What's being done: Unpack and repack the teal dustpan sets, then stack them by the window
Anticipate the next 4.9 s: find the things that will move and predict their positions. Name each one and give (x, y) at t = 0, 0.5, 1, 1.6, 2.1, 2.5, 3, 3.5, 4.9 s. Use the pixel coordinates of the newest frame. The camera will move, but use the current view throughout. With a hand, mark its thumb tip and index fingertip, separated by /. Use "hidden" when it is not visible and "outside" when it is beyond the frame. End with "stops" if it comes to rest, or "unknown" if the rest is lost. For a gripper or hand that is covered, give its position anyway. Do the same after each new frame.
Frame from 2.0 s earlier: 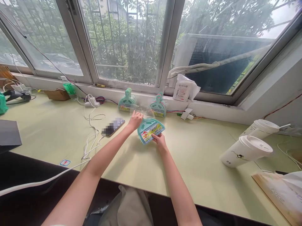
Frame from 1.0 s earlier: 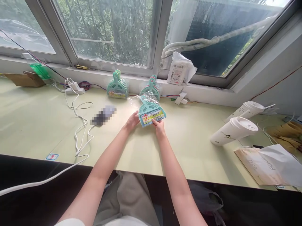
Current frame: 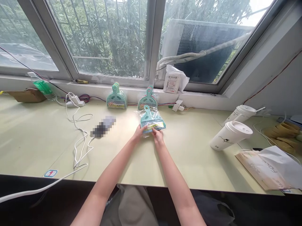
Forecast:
teal dustpan and brush set: (151, 122) (151, 120) (156, 119) (143, 118) (144, 121) (149, 121) (153, 118) (153, 119) (147, 102)
clear plastic bag: (151, 117) (150, 117) (154, 122) (143, 121) (144, 121) (149, 121) (153, 119) (153, 119) (148, 101)
left hand: (149, 125)/(148, 122) (146, 125)/(142, 119) (151, 127)/(153, 126) (138, 123)/(137, 121) (139, 126)/(140, 124) (144, 129)/(144, 125) (146, 130)/(145, 120) (144, 125)/(145, 125) (140, 108)/(138, 103)
right hand: (152, 127)/(155, 125) (151, 126)/(154, 125) (156, 125)/(159, 123) (151, 128)/(153, 125) (153, 126)/(152, 127) (156, 125)/(156, 124) (158, 125)/(162, 124) (159, 126)/(164, 125) (151, 109)/(158, 102)

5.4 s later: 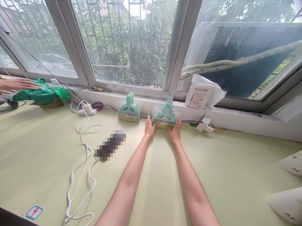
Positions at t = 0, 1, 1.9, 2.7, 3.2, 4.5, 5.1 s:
teal dustpan: (129, 110) (129, 110) (165, 156) (168, 156) (179, 155) (164, 156) (152, 153)
small teal hand brush: hidden (130, 112) (163, 150) (165, 149) (173, 148) (187, 167) (186, 170)
yellow label card: (128, 117) (128, 117) (166, 166) (173, 167) (180, 163) (254, 192) (254, 192)
clear plastic bag: hidden (130, 110) (164, 151) (165, 144) (110, 124) (110, 131) (110, 131)
left hand: (155, 123)/(150, 115) (124, 113)/(121, 110) (155, 150)/(154, 145) (153, 147)/(155, 146) (105, 132)/(96, 126) (149, 147)/(154, 146) (140, 146)/(140, 145)
right hand: (169, 125)/(180, 118) (146, 142)/(145, 146) (166, 170)/(161, 170) (173, 162)/(178, 158) (182, 161)/(184, 158) (198, 166)/(187, 164) (188, 164)/(191, 165)

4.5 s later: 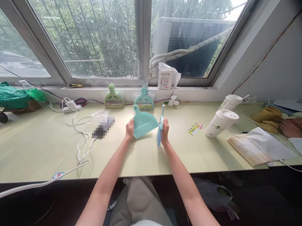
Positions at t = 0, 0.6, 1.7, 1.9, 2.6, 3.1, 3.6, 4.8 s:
teal dustpan: (144, 123) (137, 126) (150, 131) (150, 130) (131, 117) (131, 120) (136, 122) (139, 121)
small teal hand brush: (160, 127) (162, 133) (151, 131) (151, 131) (132, 119) (132, 121) (136, 123) (139, 122)
yellow label card: (195, 129) (195, 129) (195, 129) (195, 129) (197, 127) (162, 125) (158, 124) (143, 124)
left hand: (133, 120)/(137, 120) (127, 123)/(127, 124) (135, 128)/(140, 127) (136, 129)/(142, 126) (127, 120)/(127, 118) (127, 122)/(127, 120) (132, 123)/(131, 120) (138, 125)/(136, 120)
right hand: (163, 121)/(158, 123) (162, 126)/(164, 127) (144, 127)/(144, 127) (143, 127)/(145, 128) (177, 121)/(178, 119) (161, 126)/(159, 125) (158, 124)/(158, 124) (143, 124)/(144, 123)

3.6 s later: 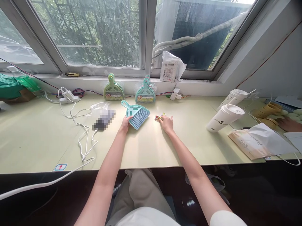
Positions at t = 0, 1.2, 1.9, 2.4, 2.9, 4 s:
teal dustpan: (137, 115) (140, 114) (141, 113) (148, 110) (144, 119) (140, 114)
small teal hand brush: (137, 116) (140, 115) (141, 114) (148, 111) (145, 119) (140, 115)
yellow label card: (160, 118) (144, 117) (144, 116) (151, 113) (149, 120) (142, 117)
clear plastic bag: (100, 109) (100, 109) (97, 108) (124, 105) (122, 113) (119, 95)
left hand: (133, 116)/(133, 113) (140, 119)/(137, 113) (113, 109)/(109, 106) (129, 114)/(132, 112) (126, 119)/(126, 117) (126, 111)/(115, 106)
right hand: (159, 118)/(159, 117) (145, 117)/(145, 116) (145, 117)/(146, 116) (150, 115)/(152, 113) (151, 120)/(150, 118) (143, 119)/(145, 117)

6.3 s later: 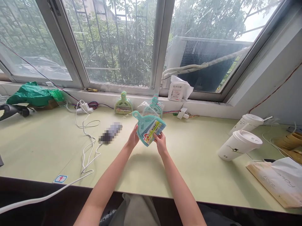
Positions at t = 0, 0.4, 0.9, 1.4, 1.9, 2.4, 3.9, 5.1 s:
teal dustpan: (150, 127) (154, 126) (154, 125) (156, 125) (157, 125) (154, 126) (150, 132) (152, 111)
small teal hand brush: (150, 128) (154, 127) (154, 127) (156, 126) (157, 126) (153, 127) (150, 133) (152, 112)
yellow label card: (152, 132) (156, 132) (156, 132) (157, 131) (158, 132) (154, 132) (150, 138) (151, 116)
clear plastic bag: (147, 112) (151, 118) (151, 120) (155, 121) (157, 123) (154, 125) (149, 134) (153, 109)
left hand: (140, 126)/(145, 123) (152, 134)/(150, 127) (149, 132)/(144, 126) (150, 133)/(147, 127) (150, 132)/(150, 127) (148, 132)/(147, 126) (145, 137)/(145, 134) (145, 115)/(141, 112)
right hand: (154, 133)/(155, 131) (157, 133)/(159, 130) (155, 134)/(157, 130) (156, 133)/(160, 129) (157, 133)/(160, 129) (155, 133)/(157, 131) (158, 135)/(156, 135) (158, 115)/(165, 112)

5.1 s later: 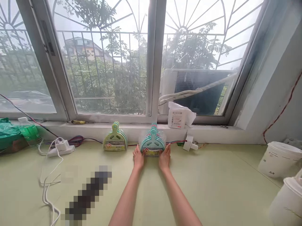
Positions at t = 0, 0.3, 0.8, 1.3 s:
left hand: (144, 150)/(139, 145) (145, 151)/(140, 146) (136, 170)/(134, 162) (110, 151)/(106, 146)
right hand: (161, 149)/(169, 143) (161, 149)/(169, 144) (157, 171)/(158, 169) (153, 186)/(150, 188)

